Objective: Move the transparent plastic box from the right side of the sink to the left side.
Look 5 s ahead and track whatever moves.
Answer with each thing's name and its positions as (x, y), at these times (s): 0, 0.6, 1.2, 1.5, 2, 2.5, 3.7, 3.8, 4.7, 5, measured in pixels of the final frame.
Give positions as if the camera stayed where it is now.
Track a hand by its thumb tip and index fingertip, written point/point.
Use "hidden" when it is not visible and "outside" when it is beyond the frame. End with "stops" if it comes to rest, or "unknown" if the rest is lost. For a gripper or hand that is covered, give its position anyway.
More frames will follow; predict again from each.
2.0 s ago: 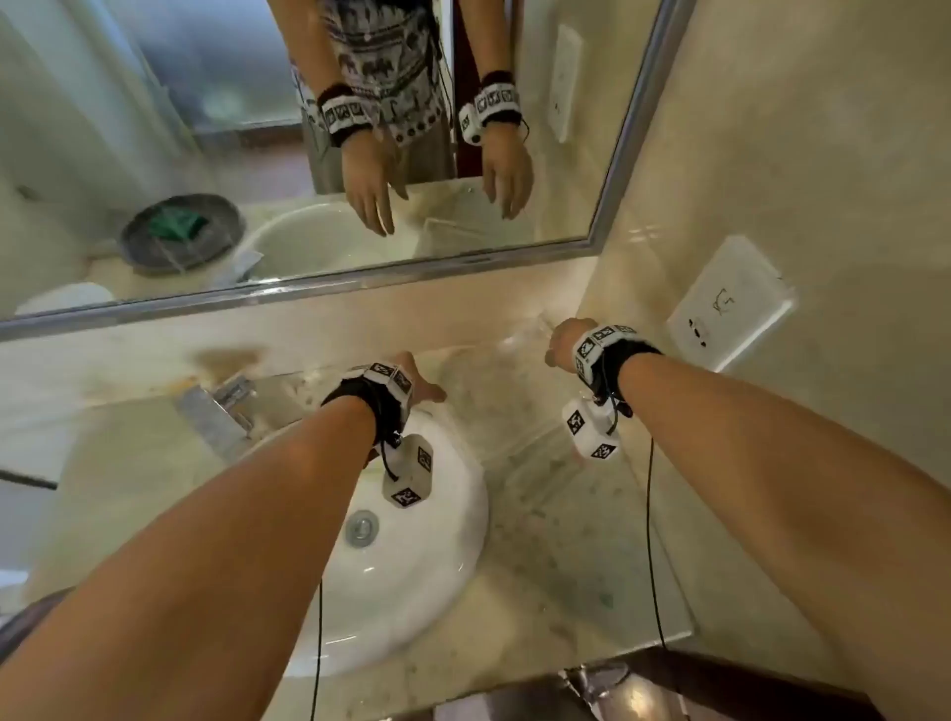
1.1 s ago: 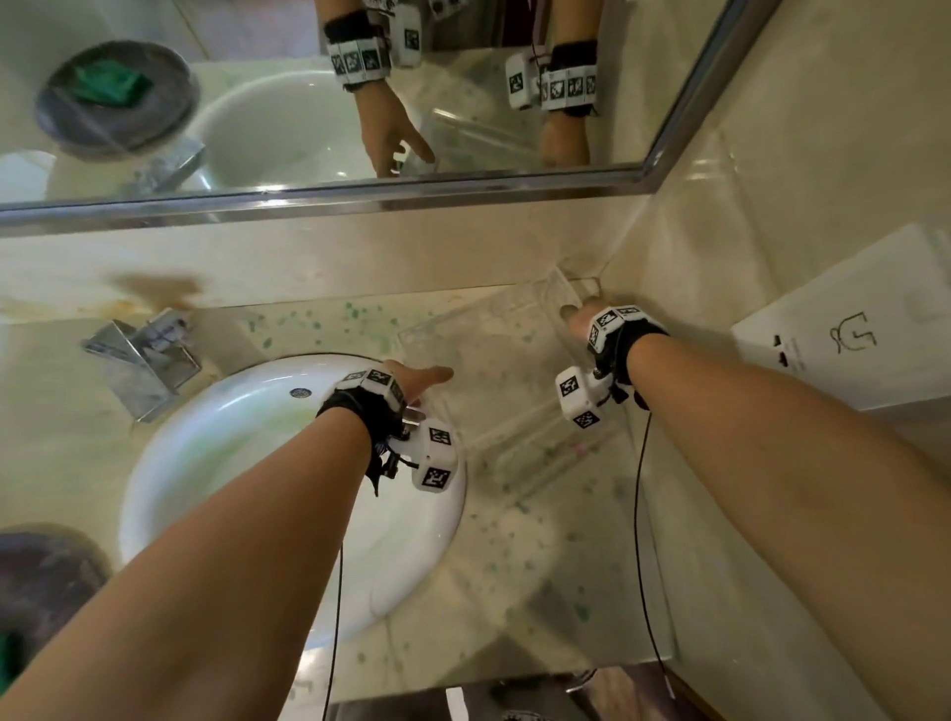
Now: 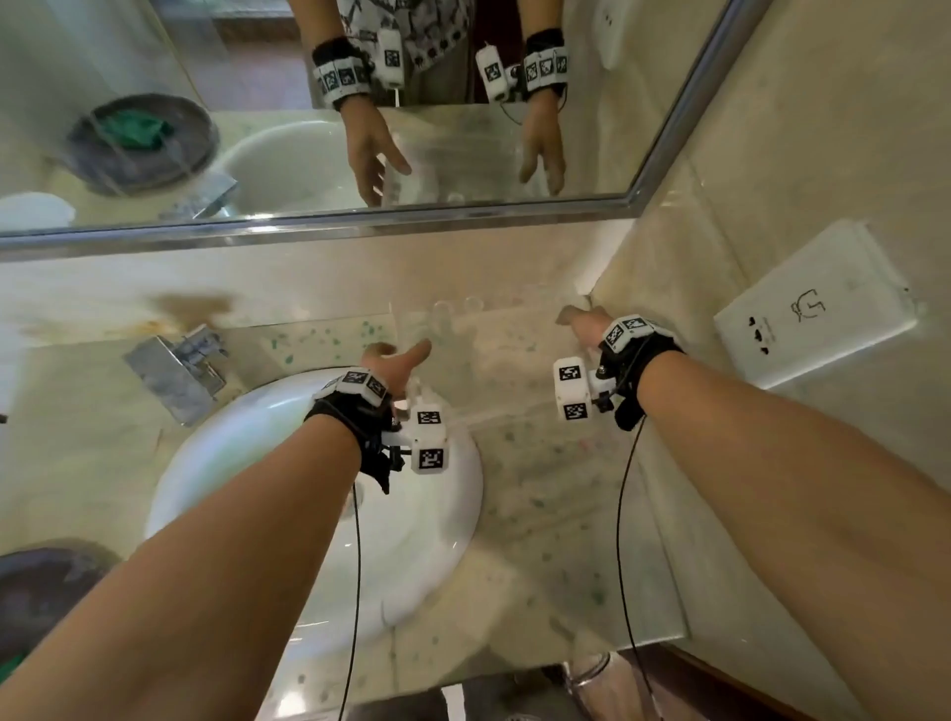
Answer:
transparent plastic box: (493, 357) (370, 366) (178, 455) (61, 541) outside outside (58, 421) (59, 417) stops
left hand: (432, 343)/(392, 354) (266, 331)/(249, 335) outside/(3, 476) outside outside outside outside outside outside outside
right hand: (552, 317)/(588, 318) (491, 330)/(494, 358) (313, 388)/(330, 401) (185, 460)/(228, 467) (44, 455)/(116, 445) (96, 435)/(177, 429) (74, 403)/(148, 396) (65, 402)/(152, 392) (125, 403)/(165, 399) (94, 423)/(140, 406)

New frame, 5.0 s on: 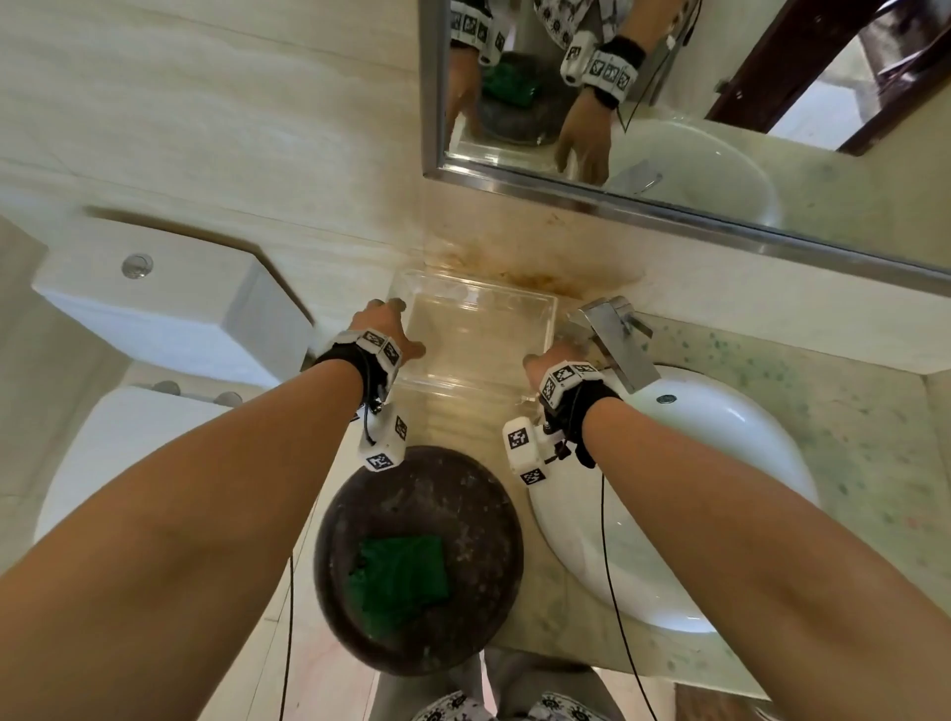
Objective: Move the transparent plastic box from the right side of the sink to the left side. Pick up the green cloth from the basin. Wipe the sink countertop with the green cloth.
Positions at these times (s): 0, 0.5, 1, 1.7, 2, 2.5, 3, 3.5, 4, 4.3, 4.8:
green cloth: (398, 577) (398, 577) (398, 577) (405, 572) (413, 563) (411, 573) (443, 546) (582, 543) (634, 580) (631, 607) (594, 597)
left hand: (423, 349)/(397, 306) (413, 418)/(396, 378) (369, 524)/(348, 484) (367, 598)/(355, 548) (384, 584)/(374, 526) (389, 585)/(384, 552) (422, 569)/(417, 535) (579, 530)/(570, 541) (645, 558)/(606, 555) (600, 636)/(565, 581) (512, 652)/(500, 546)
right hand: (533, 360)/(551, 354) (482, 429)/(486, 411) (445, 523)/(438, 524) (436, 579)/(440, 558) (432, 564)/(447, 538) (428, 578)/(439, 555) (469, 547)/(462, 540) (623, 566)/(609, 534) (651, 652)/(645, 611) (654, 657)/(641, 614) (613, 625)/(606, 608)

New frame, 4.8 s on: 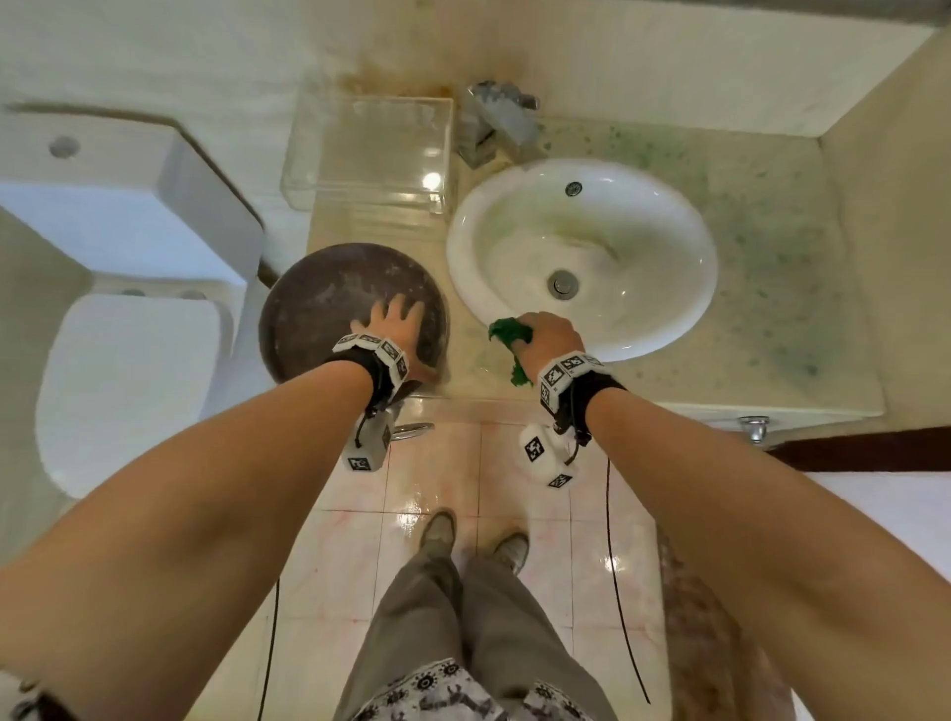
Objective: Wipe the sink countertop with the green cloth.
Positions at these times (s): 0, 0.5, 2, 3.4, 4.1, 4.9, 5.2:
green cloth: (511, 340) (469, 310) (460, 334) (460, 352) (486, 392) (631, 375) (601, 376)
left hand: (438, 380)/(419, 305) (432, 397)/(425, 318) (432, 396)/(426, 322) (438, 388)/(428, 323) (440, 376)/(439, 313) (498, 396)/(475, 320) (488, 377)/(471, 328)
right hand: (518, 338)/(515, 333) (486, 317)/(477, 309) (487, 341)/(466, 328) (459, 359)/(458, 342) (506, 391)/(480, 377) (633, 380)/(647, 370) (599, 385)/(620, 371)

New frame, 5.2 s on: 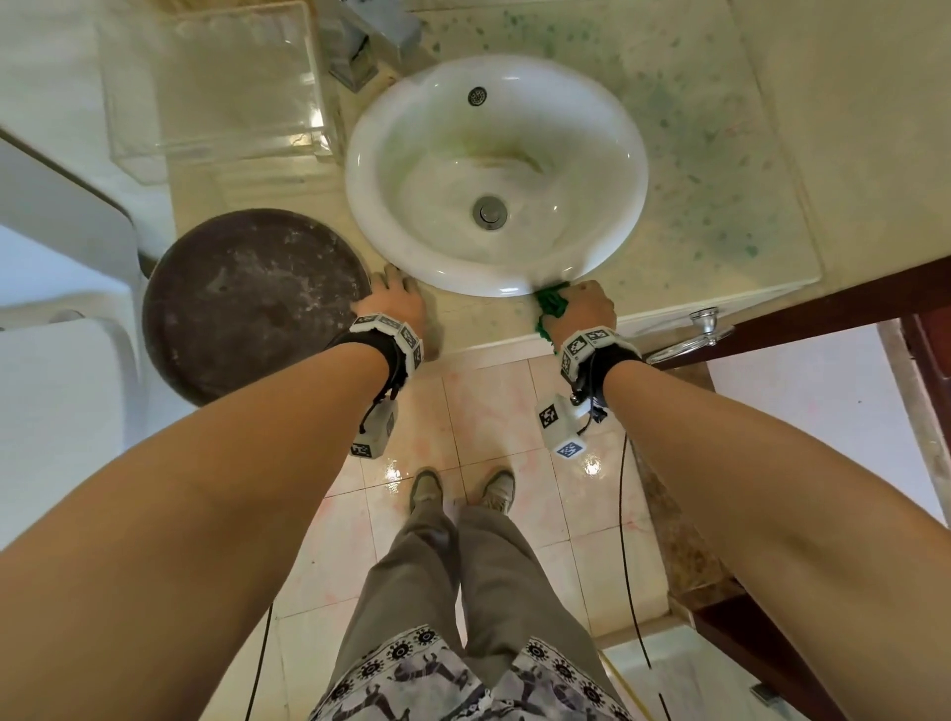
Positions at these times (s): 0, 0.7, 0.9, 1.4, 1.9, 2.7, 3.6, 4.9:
green cloth: (550, 305) (461, 316) (457, 318) (441, 313) (389, 301) (492, 316) (414, 344) (618, 278)
left hand: (432, 334)/(400, 284) (425, 344)/(403, 284) (423, 335)/(408, 292) (404, 354)/(363, 269) (401, 367)/(356, 270) (392, 355)/(357, 271) (390, 338)/(360, 270) (512, 335)/(424, 284)
right hand: (549, 315)/(568, 295) (474, 333)/(469, 314) (472, 335)/(461, 312) (450, 334)/(458, 305) (396, 312)/(380, 291) (514, 326)/(491, 306) (436, 352)/(412, 332) (632, 289)/(629, 269)

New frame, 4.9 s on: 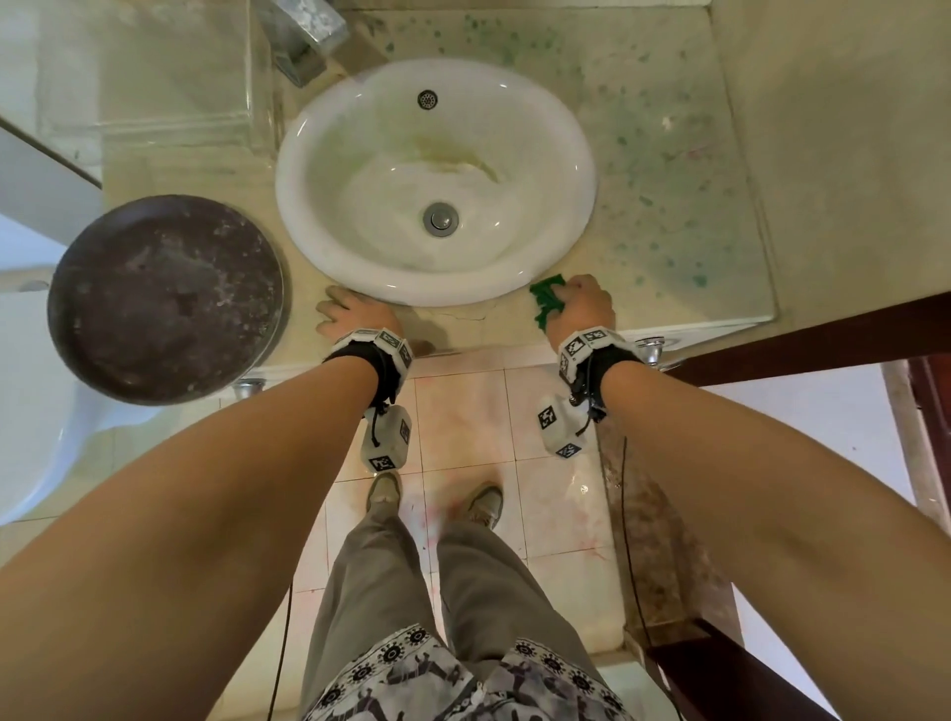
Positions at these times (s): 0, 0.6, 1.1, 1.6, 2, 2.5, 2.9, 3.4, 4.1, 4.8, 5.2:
green cloth: (547, 297) (474, 323) (515, 310) (551, 288) (480, 330) (577, 340) (647, 334) (692, 298) (623, 288) (658, 294) (560, 304)
left hand: (433, 347)/(345, 286) (432, 347)/(347, 285) (401, 337)/(341, 285) (411, 324)/(343, 283) (420, 349)/(359, 301) (511, 332)/(481, 284) (552, 327)/(541, 254) (544, 343)/(545, 236) (540, 328)/(540, 239) (537, 322)/(538, 241) (541, 343)/(540, 241)
right hand: (559, 311)/(561, 289) (484, 335)/(480, 315) (533, 320)/(525, 293) (559, 292)/(567, 281) (494, 335)/(484, 312) (593, 339)/(583, 314) (666, 332)/(658, 315) (699, 303)/(704, 292) (632, 305)/(623, 281) (654, 314)/(660, 296) (571, 314)/(557, 297)

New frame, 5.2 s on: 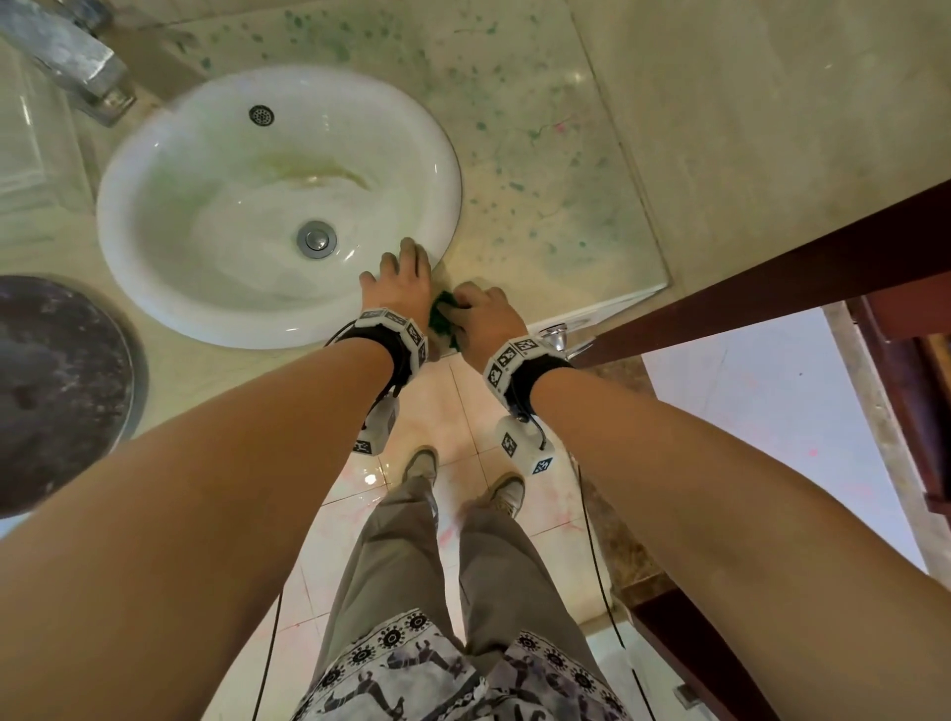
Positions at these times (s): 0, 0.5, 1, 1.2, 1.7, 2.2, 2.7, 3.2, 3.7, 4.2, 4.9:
green cloth: (443, 315) (465, 256) (455, 319) (478, 326) (627, 267) (634, 249) (560, 279) (602, 255) (609, 236) (566, 267) (564, 241)
left hand: (432, 359)/(409, 252) (437, 363)/(411, 250) (428, 321)/(412, 246) (436, 315)/(420, 247) (479, 321)/(435, 225) (442, 300)/(431, 220) (467, 321)/(431, 225) (460, 313)/(430, 224) (474, 331)/(430, 227) (469, 329)/(429, 229) (452, 322)/(428, 228)
right hand: (454, 324)/(439, 307) (485, 271)/(465, 246) (466, 326)/(450, 311) (496, 330)/(472, 310) (638, 274)/(636, 249) (639, 264)/(646, 244) (559, 291)/(562, 275) (611, 263)/(622, 250) (609, 280)/(619, 232) (593, 288)/(573, 260) (589, 269)/(568, 231)

